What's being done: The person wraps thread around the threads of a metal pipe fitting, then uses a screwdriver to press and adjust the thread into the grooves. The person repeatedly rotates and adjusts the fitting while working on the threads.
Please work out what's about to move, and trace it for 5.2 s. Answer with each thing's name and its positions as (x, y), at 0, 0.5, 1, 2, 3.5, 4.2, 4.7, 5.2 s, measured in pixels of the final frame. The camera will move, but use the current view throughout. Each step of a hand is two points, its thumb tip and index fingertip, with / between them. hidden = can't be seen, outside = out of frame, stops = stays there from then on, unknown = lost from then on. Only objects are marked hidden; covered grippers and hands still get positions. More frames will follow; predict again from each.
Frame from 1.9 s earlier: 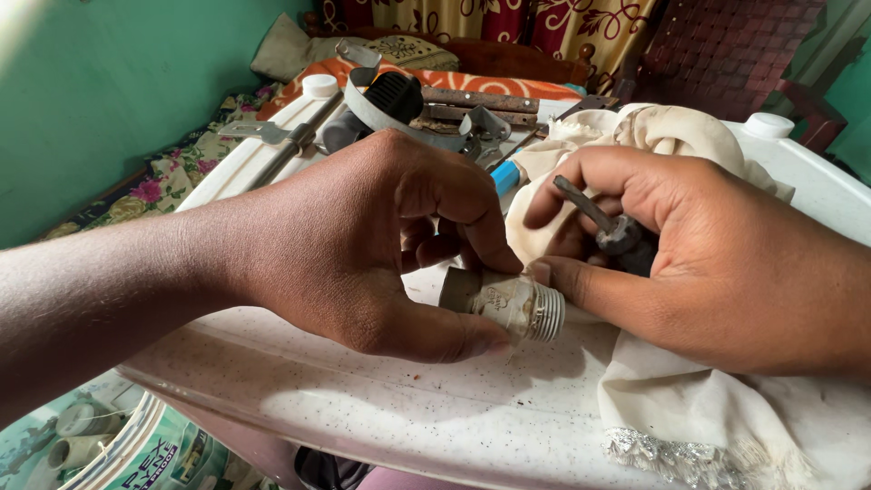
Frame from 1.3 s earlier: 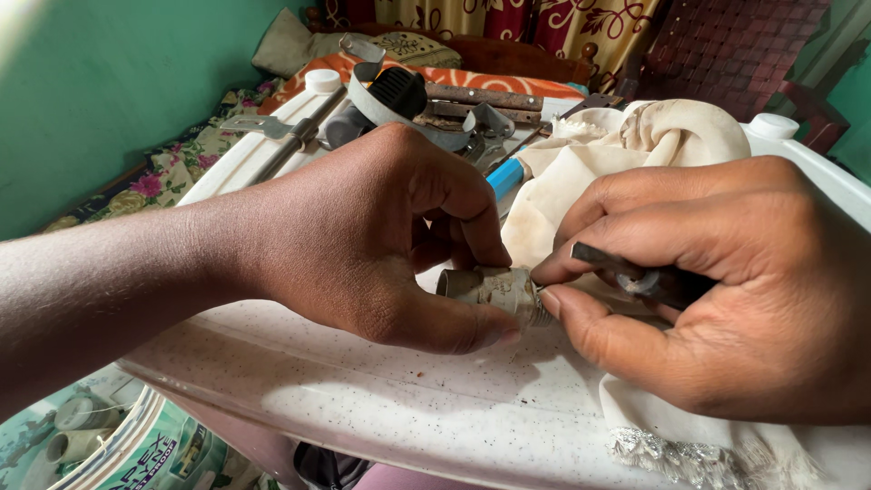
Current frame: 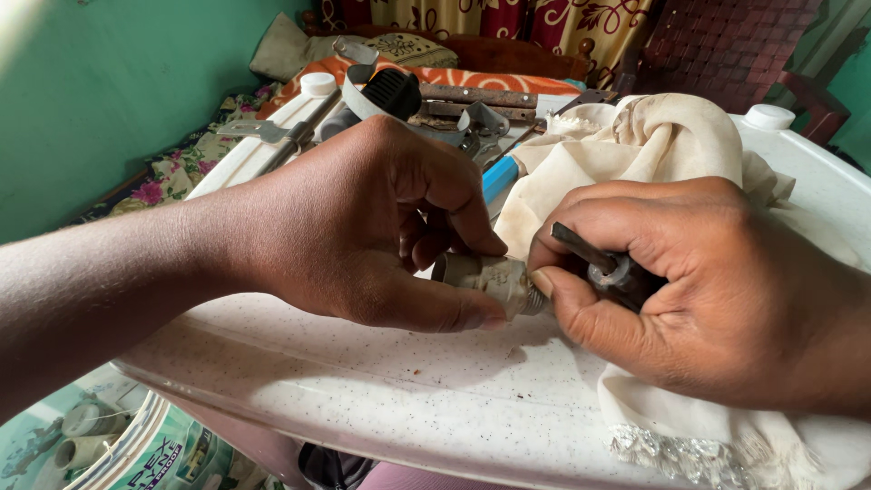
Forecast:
threaded pipe fitting: (493, 279) (493, 271) (498, 273) (513, 287) (509, 298) (492, 314) stops
black-handled screwdriver: (619, 276) (659, 263) (632, 270) (654, 239) (577, 295) (548, 306) (529, 313) (530, 309)
left hand: (481, 322)/(480, 267) (489, 313)/(482, 259) (489, 315)/(476, 265) (486, 327)/(500, 265) (472, 325)/(533, 262) (462, 327)/(519, 297) (458, 320)/(512, 285) (456, 323)/(510, 284)
right hand: (556, 301)/(554, 287) (560, 296)/(549, 265) (555, 287)/(552, 260) (579, 265)/(564, 247) (608, 291)/(567, 270) (584, 325)/(554, 294) (577, 328)/(549, 289) (582, 352)/(539, 291)

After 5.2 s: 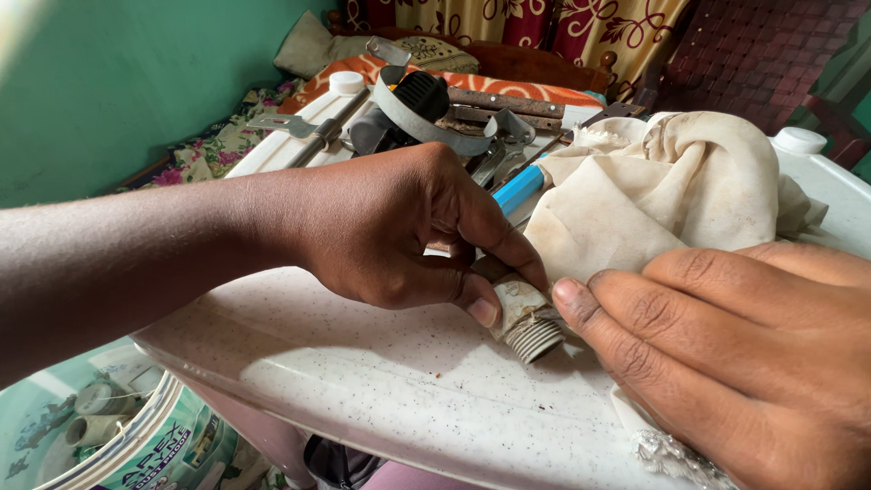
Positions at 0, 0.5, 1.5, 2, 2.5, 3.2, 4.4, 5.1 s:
threaded pipe fitting: (523, 314) (528, 316) (527, 305) (505, 303) (510, 305) stops
black-handled screwdriver: (563, 314) (563, 311) (563, 298) (574, 310) (553, 301) (623, 289) (671, 300) (645, 285)
left hand: (488, 322)/(543, 287) (495, 322)/(547, 289) (489, 361)/(550, 278) (487, 370)/(551, 292) (490, 390)/(554, 300) (490, 390)/(555, 309) (491, 390)/(553, 296) (493, 389)/(559, 305)
right hand: (615, 360)/(576, 296) (615, 315)/(575, 290) (603, 315)/(573, 290) (614, 317)/(574, 287) (613, 334)/(554, 284) (608, 344)/(555, 295) (590, 343)/(548, 320) (607, 320)/(573, 299)

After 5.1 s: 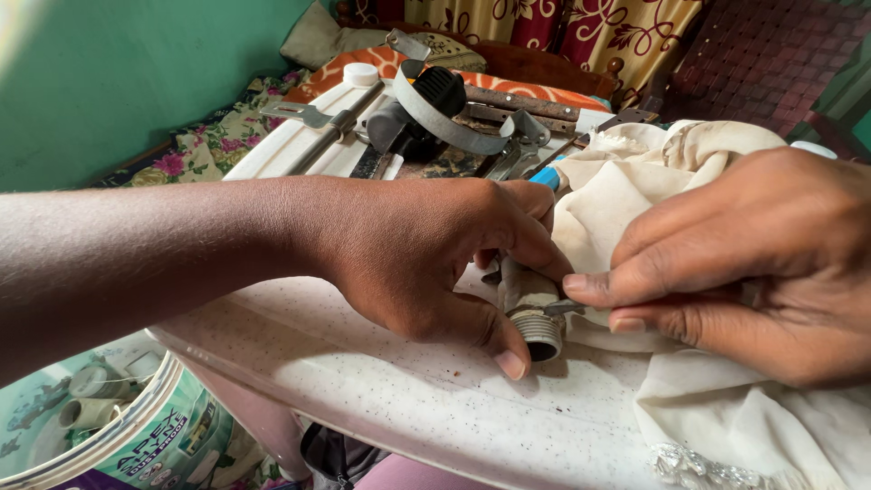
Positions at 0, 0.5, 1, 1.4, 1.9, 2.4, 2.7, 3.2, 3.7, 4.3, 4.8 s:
threaded pipe fitting: (531, 308) (530, 308) (529, 309) (533, 306) (537, 313) (519, 249) (510, 232) (514, 219) (536, 217) (541, 199) (543, 120)
black-handled screwdriver: (674, 291) (696, 268) (679, 272) (688, 255) (662, 309) (653, 287) (616, 291) stops
left hand: (511, 388)/(577, 307) (509, 386)/(574, 302) (506, 387)/(574, 304) (507, 389)/(566, 304) (503, 395)/(552, 296) (516, 328)/(537, 230) (515, 302)/(497, 216) (527, 291)/(495, 201) (536, 288)/(514, 207) (537, 253)/(494, 221) (562, 139)/(489, 188)
right hand: (625, 324)/(592, 302) (626, 326)/(601, 318) (614, 332)/(578, 325) (634, 297)/(593, 271) (614, 365)/(602, 314) (604, 309)/(593, 273) (601, 289)/(581, 235) (574, 260)/(562, 221) (590, 226)/(592, 206) (603, 214)/(620, 215) (633, 202)/(649, 201)

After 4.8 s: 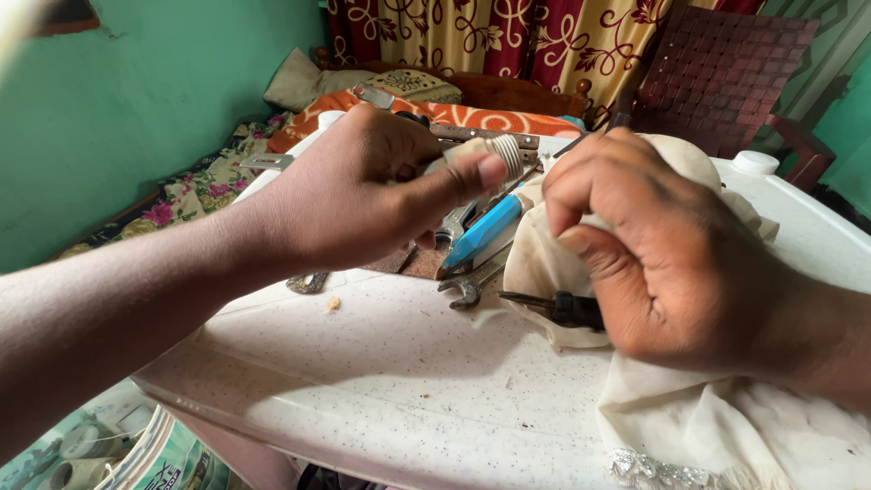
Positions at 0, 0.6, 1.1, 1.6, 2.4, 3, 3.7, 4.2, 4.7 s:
threaded pipe fitting: (479, 159) (485, 171) (493, 171) (482, 204) (503, 211) (492, 173) (500, 185) (480, 161) (509, 200)
thin white thread: (522, 237) (521, 226) hidden hidden (521, 176) (535, 188) (538, 199) (526, 177) hidden
left hand: (494, 177)/(441, 223) (497, 184)/(432, 231) (499, 190)/(454, 209) (495, 250)/(472, 179) (493, 223)/(516, 220) (489, 170)/(507, 190) (466, 155)/(509, 221) (445, 122)/(508, 171) (490, 199)/(513, 219)
right hand: (559, 229)/(572, 227) (576, 195)/(532, 169) (528, 209)/(510, 167) (515, 231)/(491, 193) (583, 206)/(530, 180) (573, 195)/(539, 187) (596, 198)/(563, 219) (573, 209)/(542, 183) (546, 272)/(516, 247)

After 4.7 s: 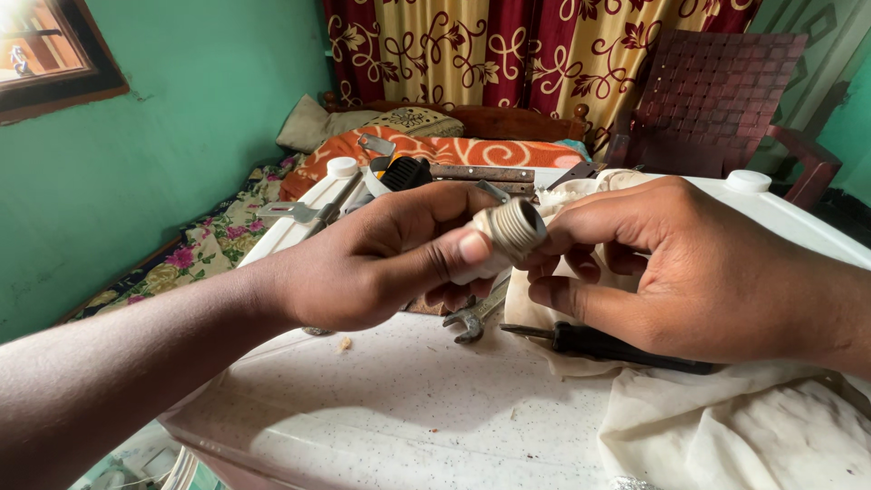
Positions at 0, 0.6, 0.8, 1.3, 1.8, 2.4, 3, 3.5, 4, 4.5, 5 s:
threaded pipe fitting: (501, 237) (478, 295) (475, 310) (478, 334) (471, 338) (469, 341) (468, 340) (470, 338) (469, 338) (469, 334) (476, 335)
black-handled screwdriver: (606, 347) (606, 347) (606, 347) (612, 331) (604, 323) (619, 374) (512, 330) stops
left hand: (480, 238)/(507, 252) (484, 335)/(484, 273) (480, 355)/(485, 284) (466, 376)/(477, 307) (462, 386)/(470, 320) (468, 394)/(465, 323) (471, 394)/(454, 332) (472, 396)/(452, 334) (474, 393)/(451, 335) (473, 383)/(451, 331) (472, 388)/(458, 333)
right hand: (543, 303)/(513, 279) (569, 313)/(584, 290) (584, 273)/(551, 240) (596, 355)/(569, 319) (581, 350)/(548, 299) (589, 378)/(544, 336) (586, 382)/(542, 344) (591, 378)/(548, 343) (604, 380)/(545, 346) (598, 377)/(546, 342) (575, 385)/(541, 348)

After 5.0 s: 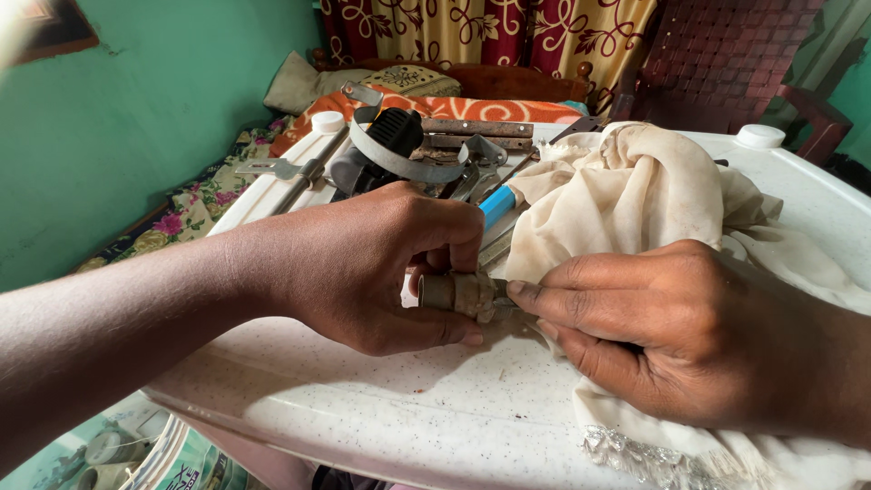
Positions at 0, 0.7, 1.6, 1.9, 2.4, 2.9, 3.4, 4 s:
black-handled screwdriver: (501, 287) hidden (501, 289) (625, 331) (632, 346) (623, 335) (640, 349) (634, 338)
right hand: (566, 346)/(533, 310) (570, 321)/(534, 285) (580, 345)/(524, 310) (574, 335)/(539, 310) (575, 345)/(536, 320) (576, 326)/(537, 291) (581, 355)/(539, 317) (567, 344)/(525, 308)

